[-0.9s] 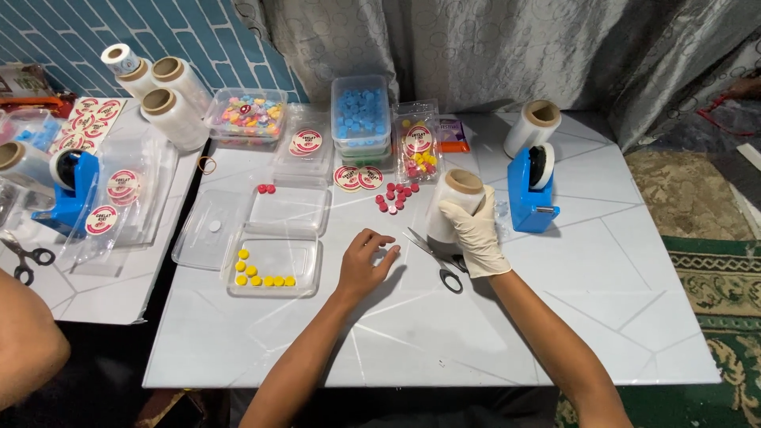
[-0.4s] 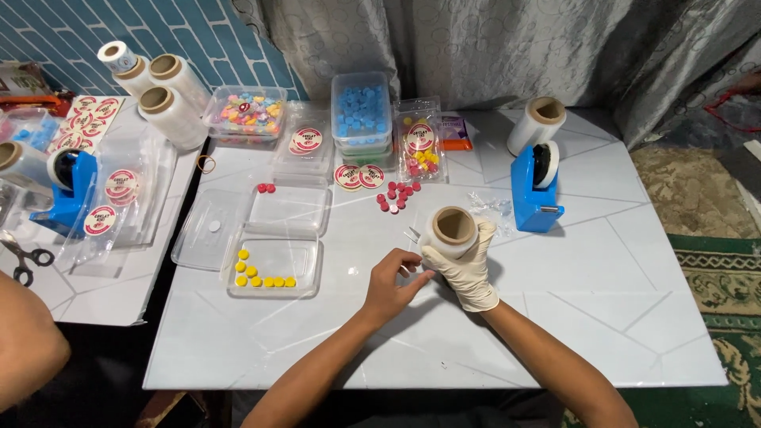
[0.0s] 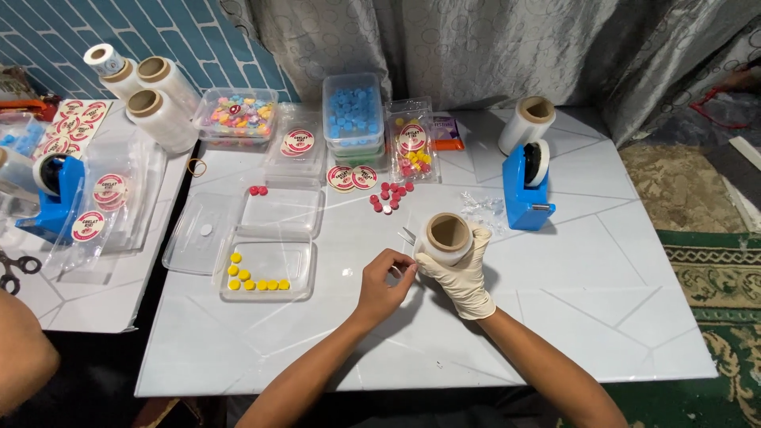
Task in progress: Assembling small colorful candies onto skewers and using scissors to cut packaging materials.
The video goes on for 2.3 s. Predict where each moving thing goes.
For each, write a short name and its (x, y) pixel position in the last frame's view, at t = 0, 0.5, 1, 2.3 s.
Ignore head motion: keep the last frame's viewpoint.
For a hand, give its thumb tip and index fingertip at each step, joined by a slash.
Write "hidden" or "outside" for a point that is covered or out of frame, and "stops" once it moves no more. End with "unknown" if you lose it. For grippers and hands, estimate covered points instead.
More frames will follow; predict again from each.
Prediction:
left hand: (415, 267)/(410, 264) (405, 266)/(403, 265) (412, 266)/(412, 263) (403, 245)/(406, 251)
right hand: (421, 259)/(455, 229) (429, 250)/(454, 223) (422, 255)/(446, 231) (427, 253)/(441, 222)

